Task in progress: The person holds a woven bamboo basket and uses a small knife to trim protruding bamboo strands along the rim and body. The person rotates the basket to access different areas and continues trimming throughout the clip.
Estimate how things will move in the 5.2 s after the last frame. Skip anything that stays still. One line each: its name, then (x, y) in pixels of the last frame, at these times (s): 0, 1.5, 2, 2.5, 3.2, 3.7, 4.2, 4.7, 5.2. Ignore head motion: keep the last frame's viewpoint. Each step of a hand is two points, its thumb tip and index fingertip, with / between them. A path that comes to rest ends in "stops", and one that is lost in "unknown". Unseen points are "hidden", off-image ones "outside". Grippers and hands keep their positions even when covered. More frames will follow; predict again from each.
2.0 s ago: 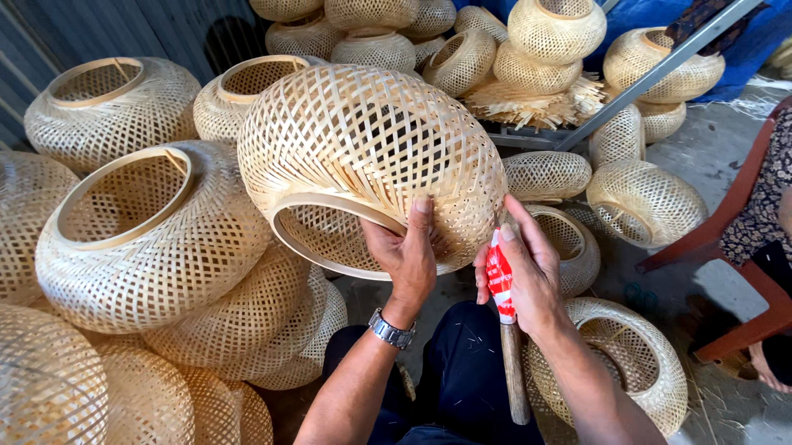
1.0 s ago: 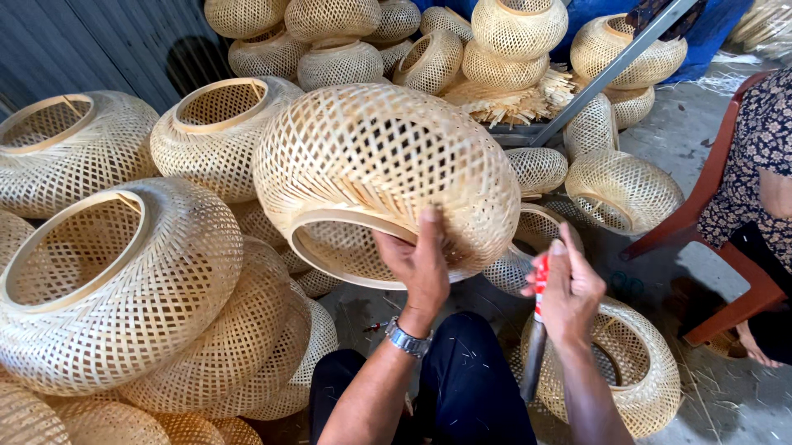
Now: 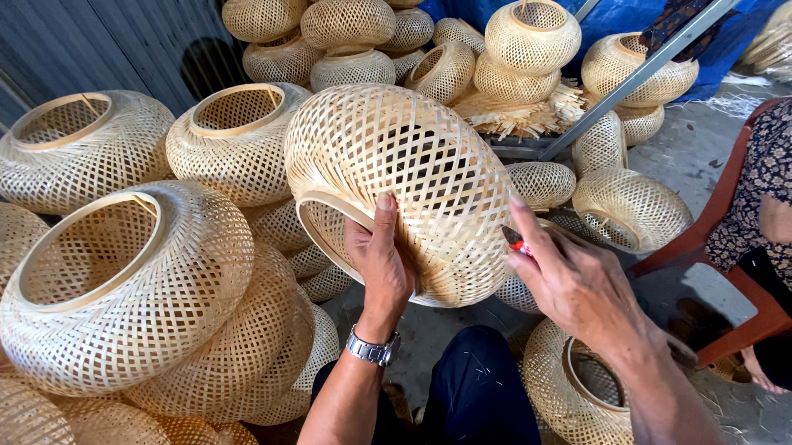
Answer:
round woven bamboo basket: (402, 194) (395, 199) (398, 208) (399, 202) (392, 203) (376, 198) (348, 194) (448, 188) (440, 209)
knife with red-and-white wrapped grip: (582, 284) (636, 278) (608, 288) (622, 279) (640, 287) (548, 335) (521, 324) (542, 342) (555, 358)
left hand: (383, 201)/(377, 183) (389, 191)/(384, 171) (390, 192)/(385, 176) (388, 192)/(383, 174) (396, 193)/(390, 176) (393, 208)/(378, 191) (443, 229)/(428, 228) (485, 225)/(459, 204) (451, 202)/(441, 195)
right hand: (507, 263)/(518, 196) (504, 270)/(483, 198) (505, 273)/(467, 249) (504, 274)/(486, 207) (501, 272)/(467, 212) (496, 262)/(493, 217) (518, 238)/(516, 208) (536, 242)/(539, 219) (540, 248)/(562, 211)

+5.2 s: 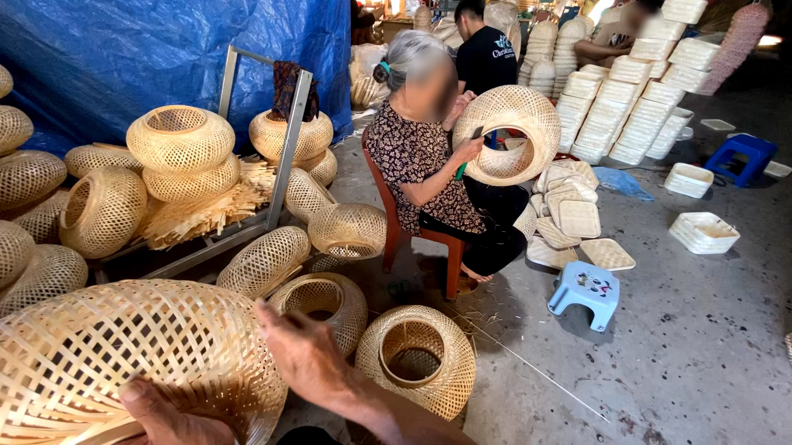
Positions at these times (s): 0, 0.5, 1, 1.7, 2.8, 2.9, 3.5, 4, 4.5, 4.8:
round woven bamboo basket: (136, 368) (107, 354) (124, 350) (104, 397) (93, 383) (73, 364) (101, 325) (79, 391) (127, 421) (132, 424)
knife with red-and-white wrapped grip: (340, 404) (361, 403) (330, 431) (252, 390) (305, 399) (320, 425) (298, 425) outside (242, 391) (230, 385)
left hand: (139, 358)/(135, 351) outside/(17, 366) outside outside/(7, 399) outside/(19, 403) outside/(8, 388) outside outside outside/(26, 401) outside/(53, 402)
right hand: (264, 331)/(258, 293) (331, 333)/(318, 338) (309, 355)/(289, 391) (215, 407)/(207, 381) (257, 352)/(261, 329) (286, 348)/(273, 358) (272, 364)/(260, 383) (286, 412)/(273, 434) (202, 424)/(176, 403) (202, 422)/(171, 404)

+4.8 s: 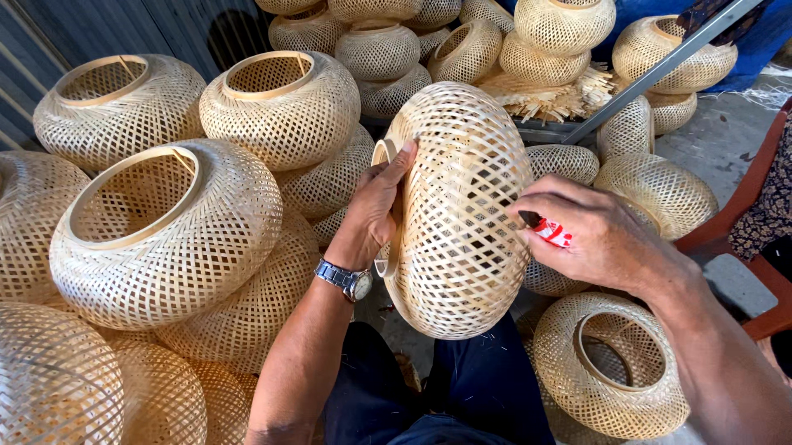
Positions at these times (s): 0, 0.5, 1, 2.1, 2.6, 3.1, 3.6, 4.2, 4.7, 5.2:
round woven bamboo basket: (454, 210) (456, 219) (457, 217) (438, 209) (441, 245) (439, 255) (439, 262) (434, 251) (433, 233) (421, 225)
knife with red-and-white wrapped grip: (563, 237) (585, 245) (591, 242) (536, 382) (557, 358) (539, 327) (544, 334) (565, 328) (568, 306) (579, 309)
left hand: (406, 144)/(423, 160) (413, 143)/(428, 158) (420, 144)/(432, 159) (412, 224)/(421, 212) (439, 274)/(438, 256) (448, 288)/(442, 269) (437, 279)/(439, 268) (444, 282)/(433, 261) (450, 262)/(438, 242) (457, 260)/(440, 243)
right hand: (520, 246)/(513, 215) (522, 262)/(510, 228) (523, 259)/(520, 230) (530, 326)/(512, 319) (562, 300)/(544, 285) (495, 333)/(542, 270) (499, 335)/(551, 276) (548, 313)/(546, 288) (533, 296)/(536, 268) (515, 290)/(513, 229)

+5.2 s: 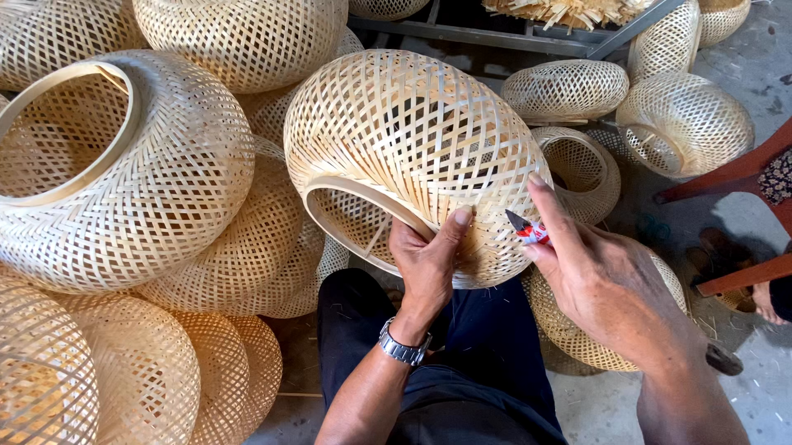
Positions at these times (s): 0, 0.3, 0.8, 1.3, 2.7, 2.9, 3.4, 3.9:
round woven bamboo basket: (417, 168) (412, 165) (420, 176) (409, 179) (394, 135) (389, 140) (435, 159) (443, 168)
knife with red-and-white wrapped grip: (613, 287) (613, 288) (590, 296) hidden (580, 302) (559, 293) hidden hidden
left hand: (461, 214)/(440, 190) (465, 216)/(441, 189) (465, 213)/(446, 187) (460, 204)/(440, 183) (455, 214)/(428, 186) (462, 210)/(439, 185) (461, 202)/(447, 177) (421, 184)/(418, 160)
right hand: (531, 255)/(538, 181) (526, 259)/(536, 180) (511, 253)/(510, 190) (526, 226)/(517, 186) (528, 252)/(550, 172) (511, 247)/(525, 189) (552, 236)/(562, 203) (585, 240)/(602, 173)

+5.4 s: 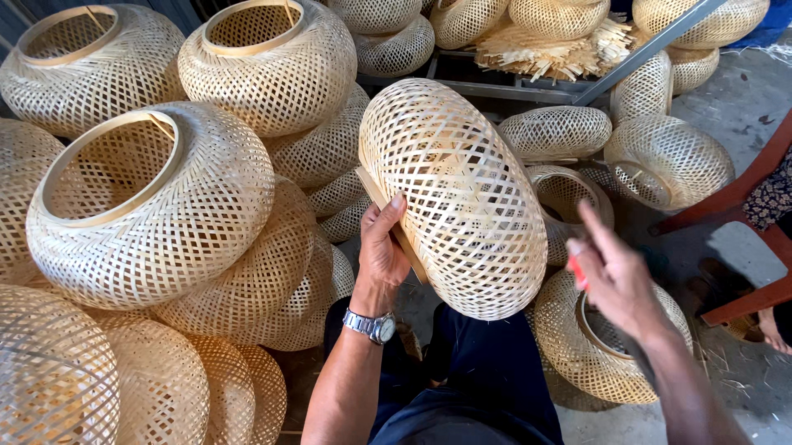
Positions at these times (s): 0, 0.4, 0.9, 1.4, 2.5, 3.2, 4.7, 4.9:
round woven bamboo basket: (453, 198) (442, 193) (435, 195) (431, 195) (445, 151) (468, 150) (496, 161) (491, 165)
knife with red-and-white wrapped grip: (606, 311) (598, 352) (562, 264) (528, 243) (540, 330) (500, 318) (499, 327) (494, 327)
left hand: (395, 199)/(408, 186) (412, 198)/(413, 181) (435, 199)/(435, 177) (461, 214)/(454, 188) (482, 241)/(470, 192) (400, 122)/(428, 118) (467, 142)/(454, 111) (482, 154)/(455, 111)
right hand: (577, 254)/(579, 212) (576, 292)/(573, 249) (520, 258)/(545, 212) (503, 236)/(520, 205) (547, 254)/(516, 273) (515, 261)/(487, 269) (512, 265)/(485, 275) (507, 265)/(486, 272)

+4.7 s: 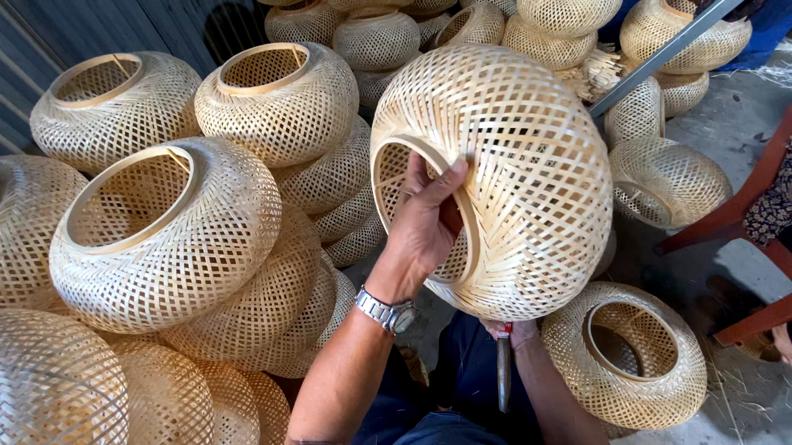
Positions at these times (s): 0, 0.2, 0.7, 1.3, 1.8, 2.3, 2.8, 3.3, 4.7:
round woven bamboo basket: (491, 182) (487, 185) (448, 187) (400, 176) (429, 189) (437, 201) (441, 208) (450, 218) (481, 150)
knife with red-and-white wrapped grip: (504, 346) (499, 346) (499, 346) (533, 266) (562, 318) (554, 263) (536, 252) (539, 269) (517, 337)
left hand: (458, 164)/(446, 136) (472, 175)/(447, 137) (458, 183)/(421, 140) (440, 197)/(400, 163) (410, 208)/(391, 176) (400, 225)/(394, 186) (409, 231)/(403, 192) (416, 227)/(417, 191) (468, 244)/(448, 174)
right hand: (515, 283)/(488, 293) (509, 283)/(489, 291) (496, 284)/(480, 297) (519, 259)/(528, 208) (546, 251)/(546, 226) (516, 256)/(530, 219) (502, 249)/(514, 229) (500, 285)/(496, 243) (522, 278)/(508, 289)

